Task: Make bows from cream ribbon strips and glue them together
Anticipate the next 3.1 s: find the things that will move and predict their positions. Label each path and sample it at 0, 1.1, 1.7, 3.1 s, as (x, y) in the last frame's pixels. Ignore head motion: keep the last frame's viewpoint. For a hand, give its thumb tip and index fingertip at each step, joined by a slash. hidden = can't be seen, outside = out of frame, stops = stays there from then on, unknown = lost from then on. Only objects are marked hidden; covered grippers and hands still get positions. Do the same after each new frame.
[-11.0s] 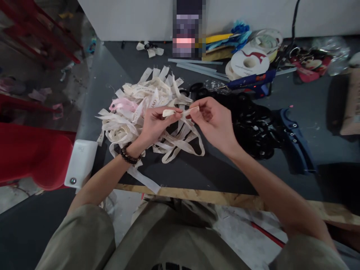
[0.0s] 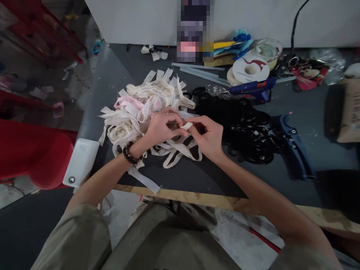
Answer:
left hand: (193, 135)/(180, 128) (191, 127)/(184, 128) (187, 125)/(189, 119) (186, 126)/(184, 129)
right hand: (183, 123)/(179, 123) (180, 120)/(184, 123) (182, 119)/(190, 122) (182, 119)/(189, 124)

